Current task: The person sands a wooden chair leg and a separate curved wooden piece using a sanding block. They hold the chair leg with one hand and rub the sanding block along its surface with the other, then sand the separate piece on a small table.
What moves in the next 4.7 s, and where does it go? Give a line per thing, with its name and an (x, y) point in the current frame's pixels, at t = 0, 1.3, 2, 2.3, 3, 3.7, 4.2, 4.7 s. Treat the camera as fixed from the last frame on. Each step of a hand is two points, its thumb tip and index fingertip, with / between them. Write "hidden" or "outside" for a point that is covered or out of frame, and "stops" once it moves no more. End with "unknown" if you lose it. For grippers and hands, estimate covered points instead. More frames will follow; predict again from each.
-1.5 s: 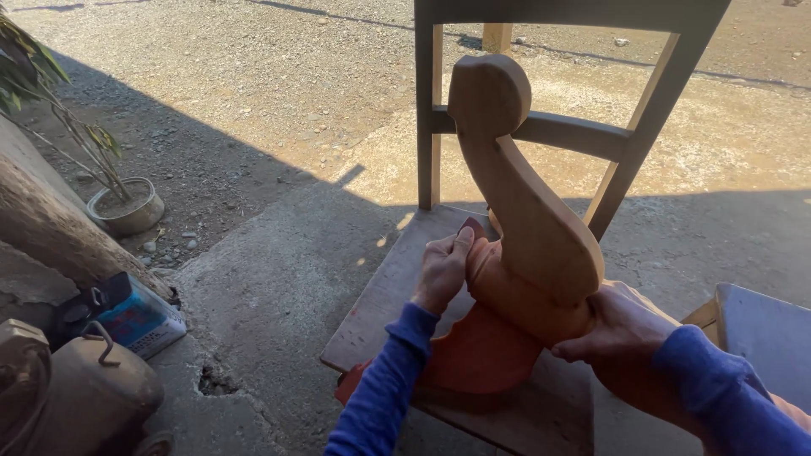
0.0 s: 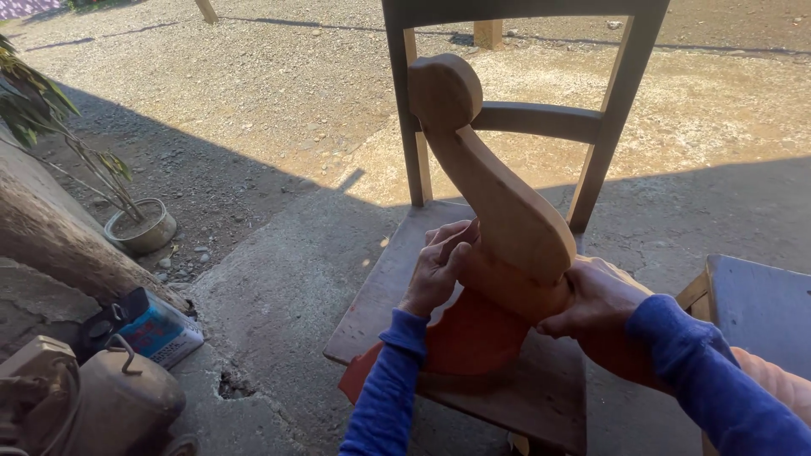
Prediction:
turned wooden pedestal with curved feet: (545, 294) (547, 288) (549, 288) (547, 288) (543, 287) (552, 296) (582, 302) (591, 316)
small folded piece of sandpaper: (470, 233) (468, 233) (470, 232) hidden hidden (487, 254) (529, 281) (535, 286)
left hand: (469, 245)/(476, 227) (476, 225)/(486, 212) (480, 223)/(487, 209) (470, 227)/(478, 210) (465, 229)/(475, 210) (493, 287)/(485, 254) (545, 324)/(542, 286) (539, 318)/(533, 283)
right hand: (537, 325)/(538, 294) (540, 321)/(537, 289) (542, 319)/(535, 279) (541, 320)/(531, 278) (545, 323)/(534, 288) (558, 336)/(537, 270) (590, 365)/(595, 260) (625, 387)/(644, 293)

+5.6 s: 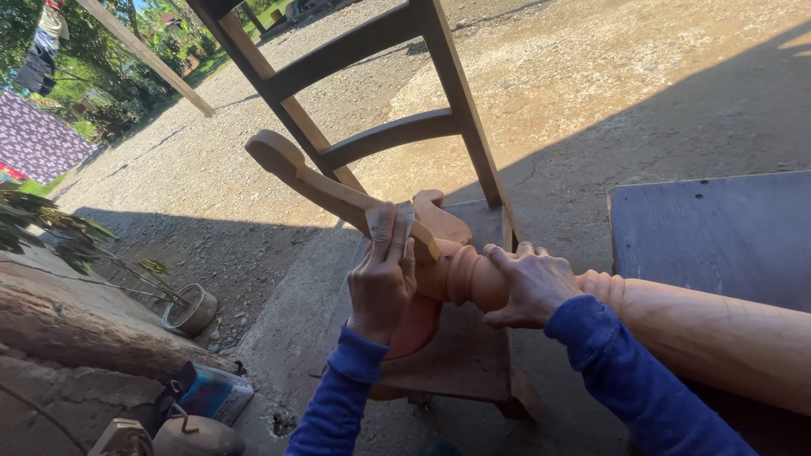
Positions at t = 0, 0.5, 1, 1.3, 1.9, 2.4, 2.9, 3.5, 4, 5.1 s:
turned wooden pedestal with curved feet: (466, 275) (475, 281) (483, 280) (491, 274) (489, 279) (472, 273) (465, 273) stops
small folded piece of sandpaper: (395, 215) (450, 257) (457, 261) (462, 238) (467, 256) (400, 278) (383, 268) (397, 286) (411, 276) (396, 263)
left hand: (401, 236)/(393, 210) (457, 275)/(454, 252) (469, 276)/(465, 257) (476, 257)/(467, 240) (477, 275)/(473, 254) (408, 293)/(396, 277) (410, 275)/(384, 255) (381, 276)/(372, 270) (427, 266)/(421, 270) (421, 262)/(412, 261)
right hand: (487, 321)/(487, 249) (494, 330)/(499, 248) (497, 325)/(506, 255) stops

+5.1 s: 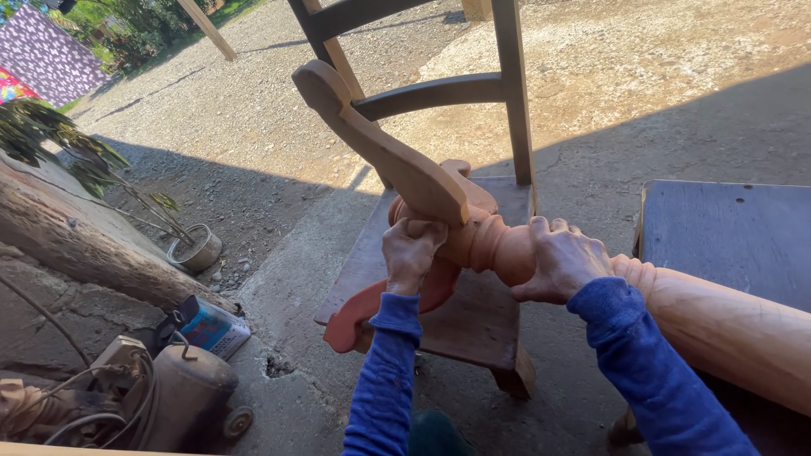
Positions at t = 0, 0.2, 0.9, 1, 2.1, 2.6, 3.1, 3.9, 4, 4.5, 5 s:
small folded piece of sandpaper: (421, 228) (426, 234) (399, 224) (432, 240) (427, 230) (397, 222) (403, 227) (400, 228) (429, 243) (405, 227) (387, 228)
left hand: (446, 231)/(436, 229) (438, 223)/(434, 228) (416, 217)/(412, 223) (444, 231)/(432, 235) (445, 226)/(433, 223) (416, 218)/(405, 228) (418, 219)/(411, 229) (417, 222)/(409, 234) (441, 231)/(429, 239) (422, 219)/(413, 226) (404, 215)/(399, 230)

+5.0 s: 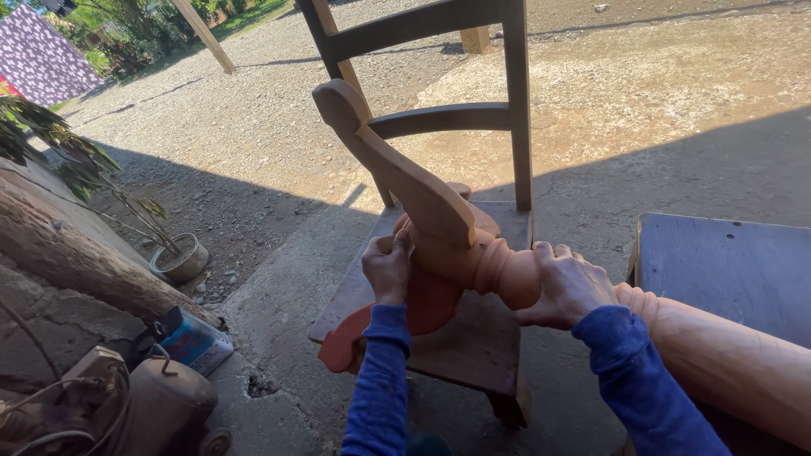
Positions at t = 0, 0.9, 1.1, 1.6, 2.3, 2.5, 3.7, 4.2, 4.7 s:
small folded piece of sandpaper: (393, 242) (401, 248) (402, 248) (402, 248) (403, 248) (402, 249) (458, 271) (414, 248) (412, 242)
left hand: (411, 230)/(405, 245) (411, 234)/(403, 249) (410, 234)/(403, 250) (413, 236)/(406, 251) (416, 236)/(406, 250) (416, 237)/(407, 252) (465, 256)/(449, 269) (430, 238)/(421, 251) (428, 233)/(422, 243)
right hand: (515, 317)/(540, 257) (516, 315)/(538, 253) (516, 315)/(538, 253) (516, 314)/(536, 252) (511, 314)/(531, 243) (511, 314)/(531, 244) (498, 302)/(528, 257) (499, 298)/(521, 257) (500, 298)/(520, 257)

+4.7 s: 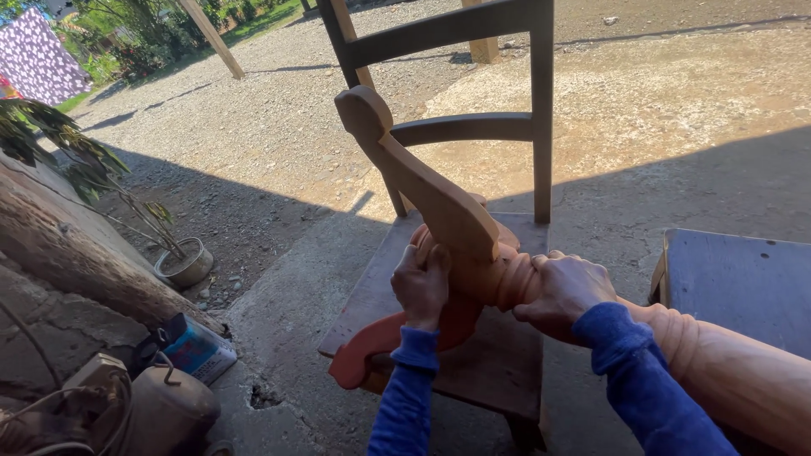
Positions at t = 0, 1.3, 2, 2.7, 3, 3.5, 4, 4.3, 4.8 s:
small folded piece of sandpaper: (424, 253) (412, 258) (412, 260) (451, 253) (427, 242) (473, 269) (429, 246) (435, 246) (455, 254)
left hand: (441, 244)/(434, 254) (403, 239)/(403, 250) (427, 251)/(409, 243) (460, 261)/(453, 242) (437, 253)/(437, 236) (467, 283)/(474, 259) (439, 263)/(444, 241) (446, 261)/(449, 245) (463, 268)/(464, 248)

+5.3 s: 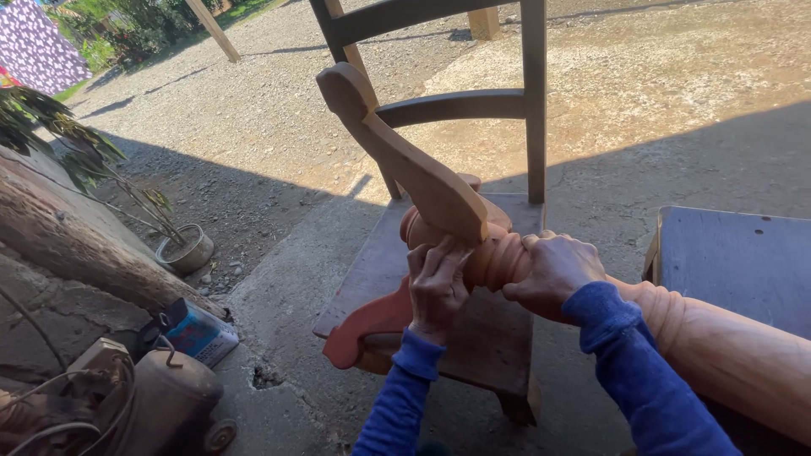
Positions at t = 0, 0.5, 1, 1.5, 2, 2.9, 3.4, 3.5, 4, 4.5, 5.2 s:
small folded piece of sandpaper: (459, 247) (422, 228) (459, 246) (483, 264) (428, 235) (421, 231) (415, 224) (411, 230) stops
left hand: (458, 260)/(466, 243) (428, 240)/(427, 221) (466, 257)/(468, 240) (478, 270)/(483, 253) (429, 252)/(433, 225) (437, 244)/(436, 226) (419, 239)/(415, 223) stops

